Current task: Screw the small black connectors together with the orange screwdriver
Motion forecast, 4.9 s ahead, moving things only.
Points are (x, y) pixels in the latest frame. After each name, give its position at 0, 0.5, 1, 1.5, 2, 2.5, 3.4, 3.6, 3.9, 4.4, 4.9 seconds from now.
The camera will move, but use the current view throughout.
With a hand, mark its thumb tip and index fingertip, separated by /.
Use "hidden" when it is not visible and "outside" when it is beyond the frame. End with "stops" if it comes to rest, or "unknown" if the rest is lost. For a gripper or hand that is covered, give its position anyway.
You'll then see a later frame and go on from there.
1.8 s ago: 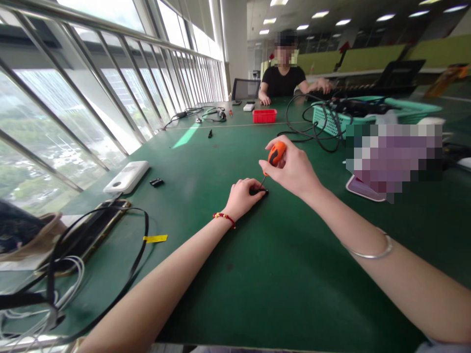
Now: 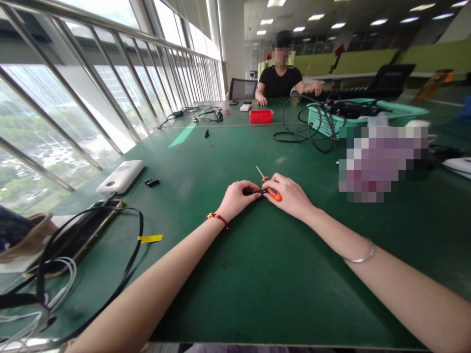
small black connector: (261, 191) (261, 193) (259, 194) (260, 193) (259, 192) (174, 194) (168, 196) (167, 196) (166, 194) (175, 193) (269, 197)
left hand: (260, 195)/(260, 194) (259, 195)/(262, 194) (258, 197)/(261, 195) (258, 195)/(260, 194) (257, 195)/(258, 194) (177, 195)/(173, 195) (167, 199)/(163, 199) (167, 199)/(162, 198) (165, 193)/(159, 193) (175, 195)/(173, 195) (267, 199)/(269, 198)

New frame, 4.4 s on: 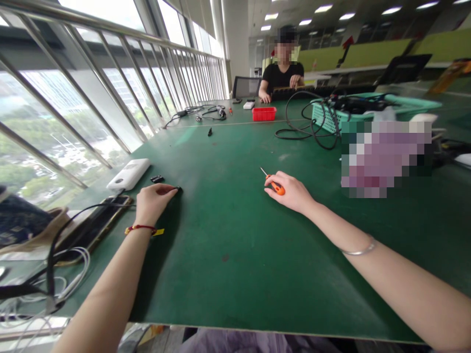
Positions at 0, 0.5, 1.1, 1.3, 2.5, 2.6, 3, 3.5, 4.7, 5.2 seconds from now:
orange screwdriver: (273, 182) (276, 181) (273, 186) (272, 186) (295, 163) (305, 164) (301, 168) (299, 170) (284, 163) (285, 164)
small black connector: (178, 189) (268, 193) (266, 192) stops
left hand: (178, 191)/(176, 191) (267, 194)/(269, 194) (263, 194)/(264, 194) stops
right hand: (267, 191)/(267, 189) (274, 190)/(269, 187) (272, 197)/(268, 192) (271, 196)/(268, 192) (292, 161)/(296, 161) (302, 152)/(306, 160) (294, 156)/(300, 168) (292, 158)/(299, 169) (273, 150)/(282, 159) (274, 149)/(283, 157)

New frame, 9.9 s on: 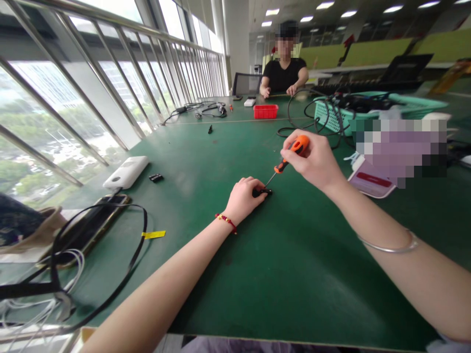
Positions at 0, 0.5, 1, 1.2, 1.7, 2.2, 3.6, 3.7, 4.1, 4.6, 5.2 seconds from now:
orange screwdriver: (286, 162) (282, 164) (282, 168) (281, 167) (282, 168) (278, 163) (278, 186) stops
right hand: (283, 154)/(288, 156) (276, 159)/(283, 160) (269, 161)/(278, 157) (271, 160)/(279, 159) (275, 159)/(284, 166) (269, 165)/(277, 155) (273, 194)/(270, 190) stops

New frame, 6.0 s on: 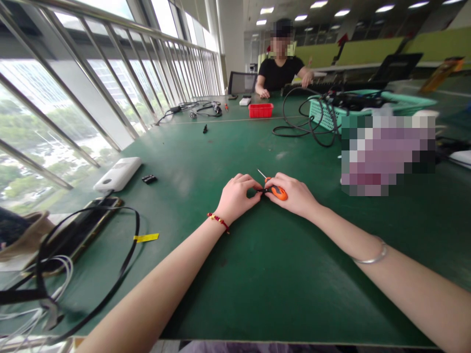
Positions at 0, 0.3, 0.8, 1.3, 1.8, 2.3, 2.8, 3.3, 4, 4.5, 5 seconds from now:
small black connector: (263, 190) (262, 191) (264, 193) (265, 194) (264, 193) (263, 194) (262, 197) (264, 195) (253, 191) (182, 195) (181, 194)
left hand: (259, 193)/(261, 193) (257, 193)/(259, 192) (260, 200)/(261, 199) (262, 201)/(262, 199) (262, 201)/(262, 200) (261, 200)/(260, 200) (260, 201)/(259, 200) (262, 198)/(260, 197) (250, 194)/(250, 195) (181, 197)/(177, 199) (177, 195)/(173, 196)
right hand: (268, 194)/(267, 190) (268, 194)/(267, 190) (277, 189)/(273, 186) (277, 190)/(273, 186) (276, 190)/(272, 186) (270, 197)/(267, 194) (267, 203)/(265, 198) (268, 198)/(265, 195) (275, 189)/(273, 187) stops

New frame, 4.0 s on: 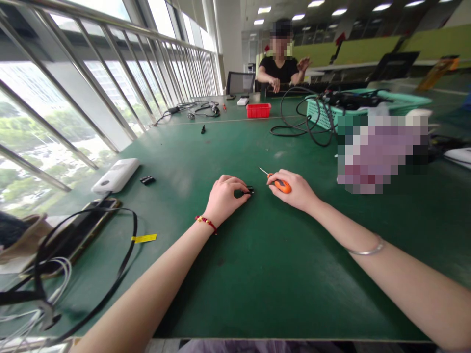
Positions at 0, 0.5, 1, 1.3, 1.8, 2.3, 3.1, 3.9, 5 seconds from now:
orange screwdriver: (276, 181) (274, 183) (273, 182) (273, 182) (273, 183) (278, 178) (297, 166) (296, 168) (295, 171)
small black connector: (250, 190) (179, 195) (178, 195) (180, 195) (181, 195) (249, 197) (263, 196) stops
left hand: (247, 194)/(247, 195) (179, 198)/(174, 199) (175, 195)/(170, 197) (178, 197)/(172, 197) (180, 197)/(175, 197) (248, 199)/(247, 199) (262, 199)/(263, 197) stops
right hand: (271, 188)/(270, 187) (270, 191)/(267, 189) (271, 191)/(268, 189) (270, 191)/(268, 189) (271, 192)/(268, 189) (272, 181)/(272, 180) (287, 157)/(296, 164) (288, 162)/(295, 164) (284, 163)/(292, 159)

